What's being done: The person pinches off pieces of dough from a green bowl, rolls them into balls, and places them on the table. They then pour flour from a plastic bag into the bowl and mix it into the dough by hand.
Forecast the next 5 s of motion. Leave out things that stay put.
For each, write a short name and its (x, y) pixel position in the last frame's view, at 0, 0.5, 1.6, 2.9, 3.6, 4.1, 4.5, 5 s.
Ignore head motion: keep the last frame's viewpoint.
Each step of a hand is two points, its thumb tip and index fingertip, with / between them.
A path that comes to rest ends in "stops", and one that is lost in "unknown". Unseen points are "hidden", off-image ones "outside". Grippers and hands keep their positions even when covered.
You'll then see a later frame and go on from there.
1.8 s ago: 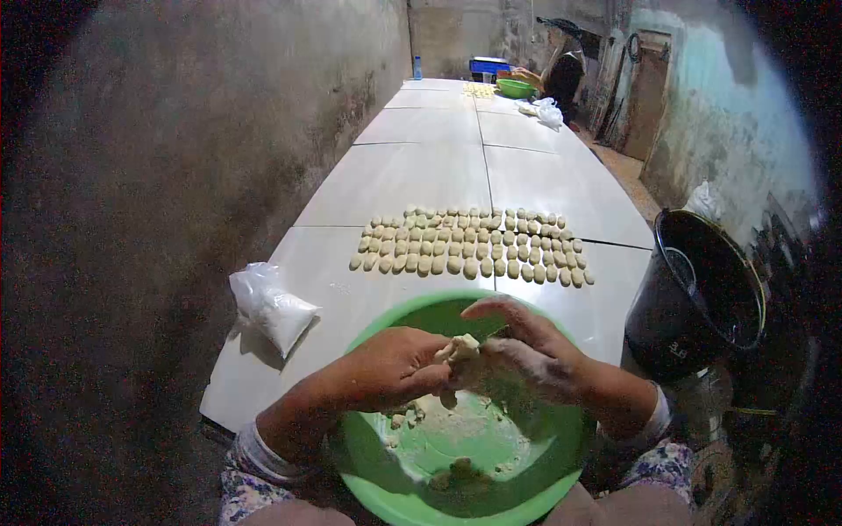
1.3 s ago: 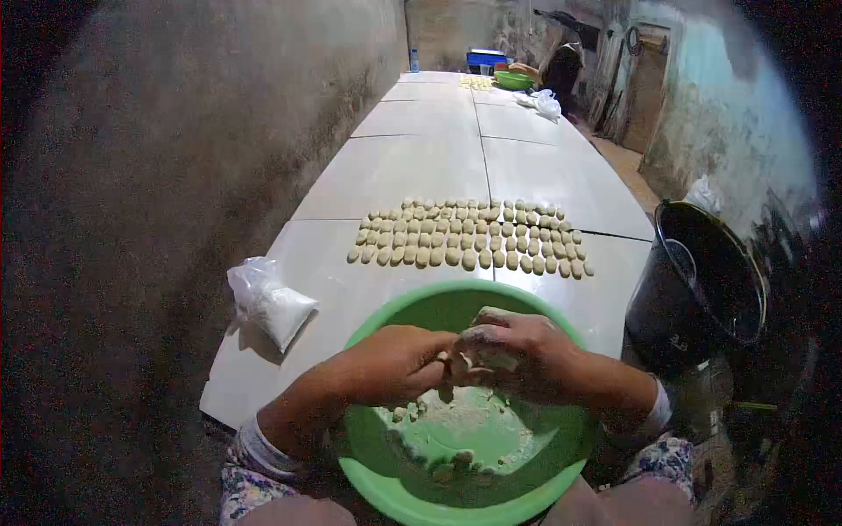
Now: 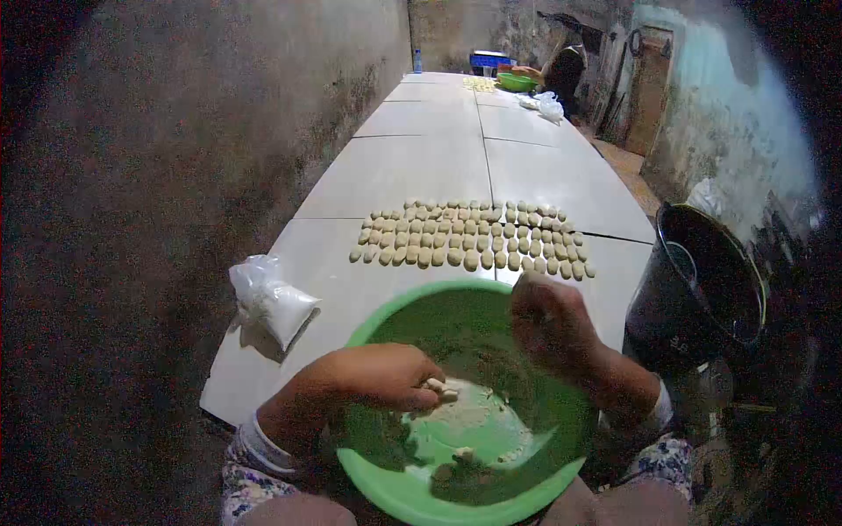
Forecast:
clear plastic bag of flour: (283, 312) (283, 312) (283, 312) (280, 311) (326, 320) (505, 345) (500, 345) (507, 347)
lump of dough scraps: (441, 389) (453, 380) (447, 431) stops
left hand: (434, 399)/(430, 397) (453, 372)/(449, 349) (376, 457)/(383, 456) (259, 299)/(255, 292) (254, 274)/(269, 257) (453, 354)/(447, 320) (502, 381)/(472, 310) (504, 390)/(513, 329)
right hand: (513, 313)/(520, 308) (491, 319)/(474, 302) (444, 489)/(442, 483) (514, 460)/(507, 416) (503, 435)/(500, 365) (505, 406)/(511, 336) (545, 353)/(530, 317) (547, 356)/(534, 317)

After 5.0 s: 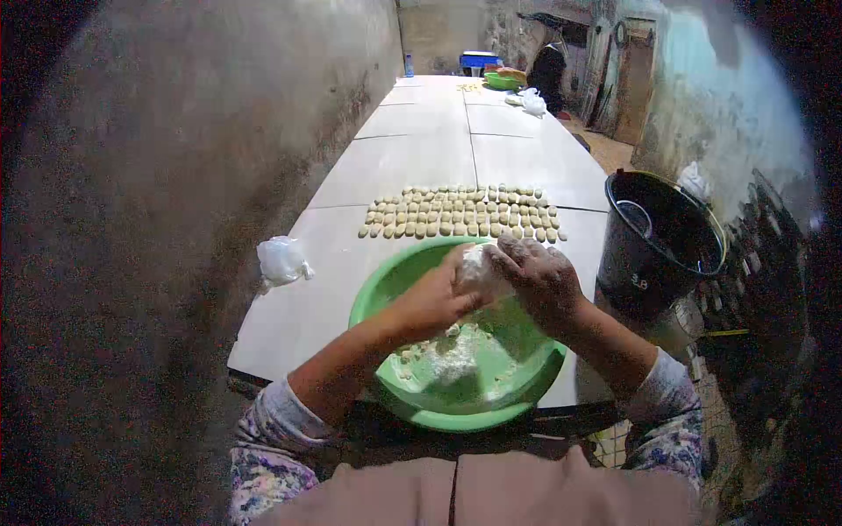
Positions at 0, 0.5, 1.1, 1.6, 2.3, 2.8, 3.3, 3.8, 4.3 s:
clear plastic bag of flour: (482, 272) (476, 276) (476, 281) (474, 286) (488, 281) (484, 303) (469, 277) (464, 281) (484, 281)
left hand: (479, 296)/(482, 254) (480, 303)/(472, 251) (482, 310)/(473, 253) (484, 322)/(475, 251) (457, 266)/(452, 229) (454, 282)/(456, 262) (462, 297)/(461, 261) (452, 294)/(456, 263) (456, 256)/(443, 229)
right hand: (512, 276)/(496, 244) (504, 276)/(489, 249) (500, 285)/(485, 254) (490, 291)/(475, 265) (504, 312)/(476, 273) (490, 324)/(472, 292) (489, 281)/(482, 264) (481, 287)/(472, 266) (491, 295)/(483, 261)

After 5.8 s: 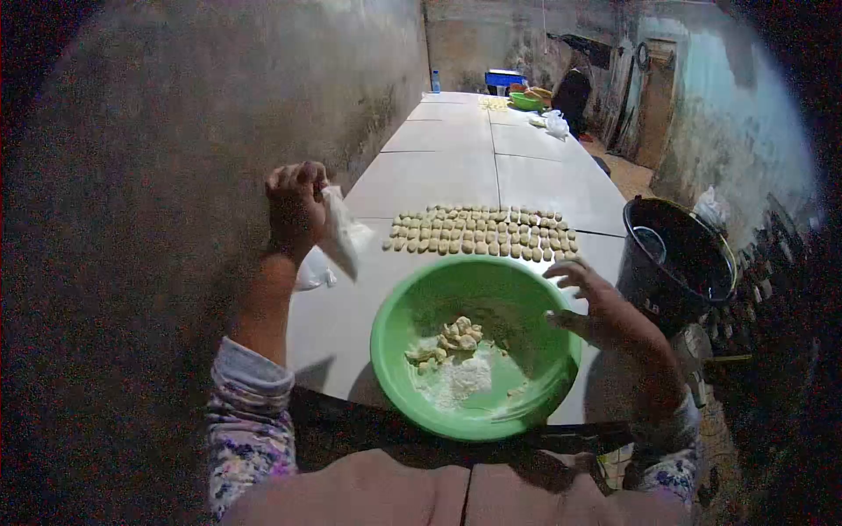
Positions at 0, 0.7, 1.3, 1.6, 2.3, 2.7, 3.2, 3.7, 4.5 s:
clear plastic bag of flour: (341, 231) (331, 274) stops
clear plastic measuring cup: (649, 243) (649, 243) (649, 243) (654, 245) (665, 232) (673, 229) (674, 228) (677, 226) (642, 193)
left hand: (323, 181)/(320, 177) (300, 247)/(301, 242) (305, 258)/(293, 252) (309, 264)/(299, 256) (310, 268)/(299, 260) stops
right hand: (552, 317)/(549, 272) (605, 325)/(600, 281) (670, 188)/(677, 190) (666, 247)/(666, 235) (679, 198)/(678, 197) (687, 205)/(680, 202) (690, 206)/(687, 195) (689, 207)/(685, 199) (661, 172)/(667, 174)

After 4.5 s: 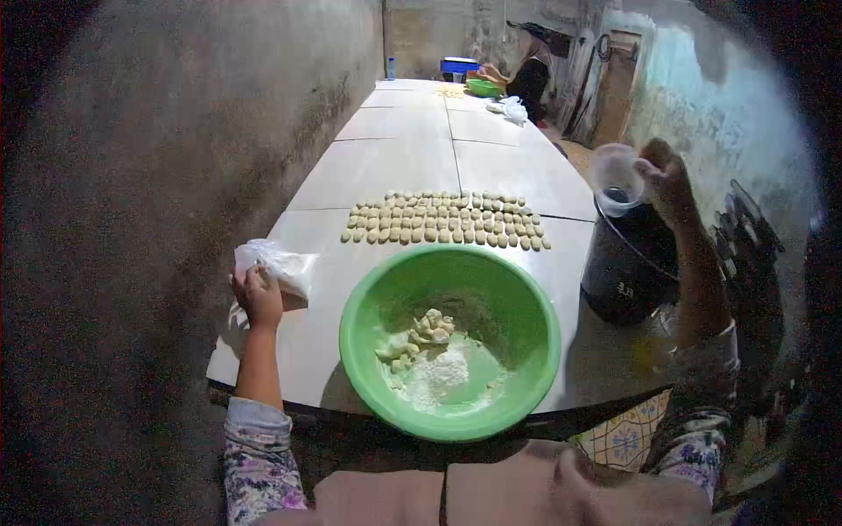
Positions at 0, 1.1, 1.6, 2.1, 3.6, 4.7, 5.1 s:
large green bowl: (450, 342) (450, 342) (450, 342) (447, 347) (456, 361) (454, 361) (454, 367)
clear plastic measuring cup: (617, 179) (487, 219) (651, 245) (640, 239) stops
lump of dough scraps: (430, 329) (430, 329) (430, 329) (418, 341) (465, 405) (440, 405) (463, 320)
left hand: (270, 268)/(258, 263) (272, 273)/(258, 267) (304, 246)/(301, 239) (389, 272)/(393, 269) (390, 286)/(390, 282) stops
right hand: (639, 159)/(645, 162) (514, 188)/(522, 187) (659, 219)/(659, 210) (427, 328)/(419, 315) (478, 385)/(455, 371) (447, 398)/(429, 395) (456, 322)/(441, 311)

